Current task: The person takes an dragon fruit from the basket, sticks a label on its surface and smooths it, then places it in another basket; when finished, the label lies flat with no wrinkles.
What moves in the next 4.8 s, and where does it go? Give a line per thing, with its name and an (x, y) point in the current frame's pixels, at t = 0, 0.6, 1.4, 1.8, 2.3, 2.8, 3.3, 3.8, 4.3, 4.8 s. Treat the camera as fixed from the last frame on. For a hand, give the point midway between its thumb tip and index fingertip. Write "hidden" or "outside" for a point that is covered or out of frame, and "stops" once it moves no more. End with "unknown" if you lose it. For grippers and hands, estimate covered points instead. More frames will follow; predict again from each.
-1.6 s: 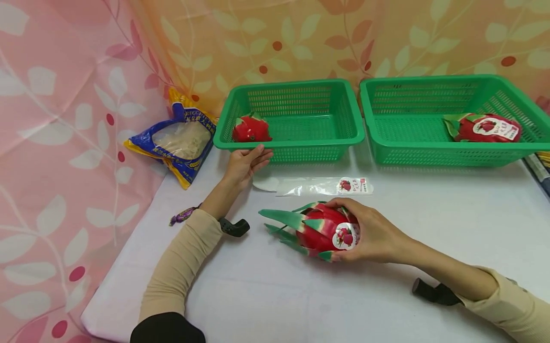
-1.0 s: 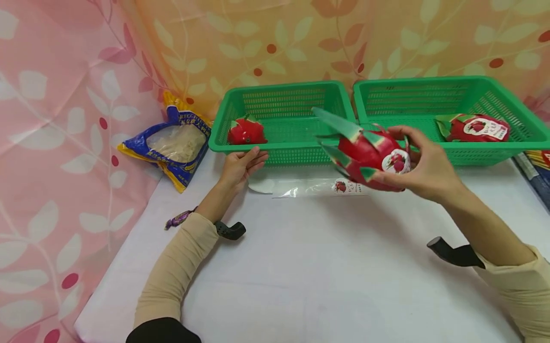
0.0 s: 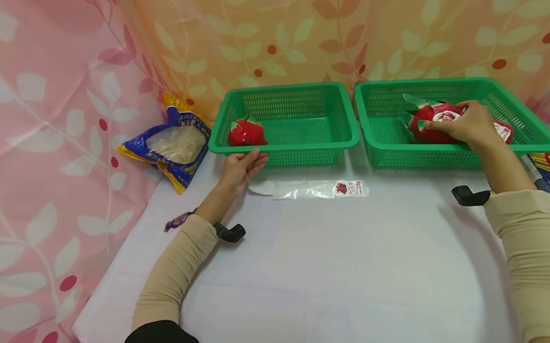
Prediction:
red dragon fruit with green scales: (436, 124) (432, 126) (426, 130) stops
red dragon fruit with green scales: (247, 134) (247, 134) (247, 134) (247, 134) (242, 132) (254, 132) (262, 130) (282, 120) (307, 122) (315, 204)
left hand: (258, 150) (257, 149) (244, 150) (239, 150) stops

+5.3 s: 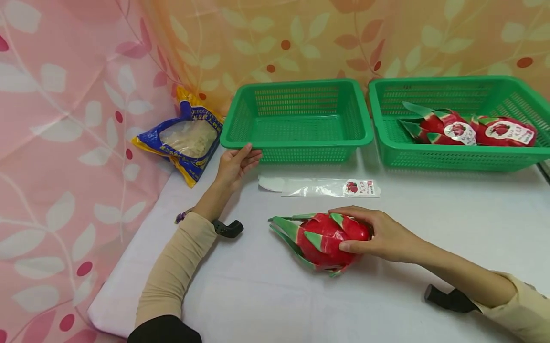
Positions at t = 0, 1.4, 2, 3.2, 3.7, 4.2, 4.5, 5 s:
white sticker label with red fruit print: (360, 188) (358, 187) (342, 192) (346, 168) (348, 171) (338, 180) (336, 175) (355, 252)
glossy white label backing strip: (319, 187) (324, 186) (308, 186) (305, 185) (301, 188) stops
left hand: (251, 146) (315, 181) (320, 177) (311, 180) (315, 170) (329, 167) (326, 167) (334, 248)
right hand: (335, 232) (356, 186) (335, 186) (351, 157) (350, 155) (334, 163) (348, 173) (368, 243)

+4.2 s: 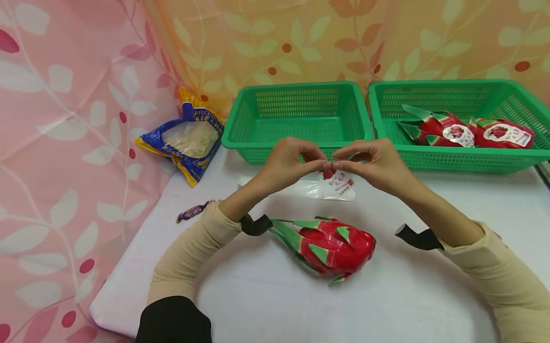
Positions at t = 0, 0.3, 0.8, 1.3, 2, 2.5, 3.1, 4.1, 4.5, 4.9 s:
white sticker label with red fruit print: (338, 179) (336, 174) (353, 250) (353, 256) (355, 254) (352, 254) (356, 259) (358, 264) (358, 260) (357, 257)
left hand: (329, 167) (325, 167) (333, 247) (330, 260) (342, 257) (337, 252) (336, 255) (338, 258) (348, 265) (343, 264)
right hand: (334, 163) (347, 174) (367, 242) (363, 250) (361, 244) (366, 249) (373, 254) (371, 252) (373, 257) (375, 260)

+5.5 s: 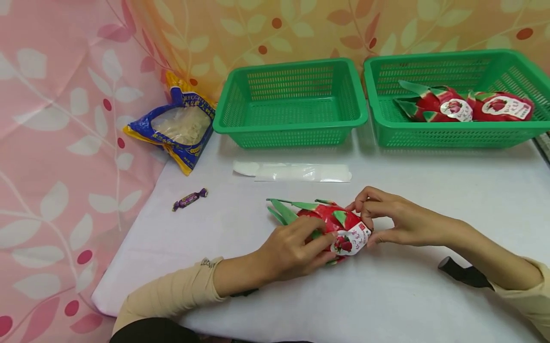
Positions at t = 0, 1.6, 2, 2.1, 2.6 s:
red dragon fruit with green scales: (333, 230) (378, 149) (413, 86) (411, 90) hidden
white sticker label with red fruit print: (351, 240) (404, 153) (429, 88) (425, 90) hidden
left hand: (334, 247) (258, 130) stops
right hand: (373, 240) (384, 142) (426, 73) (424, 76) unknown

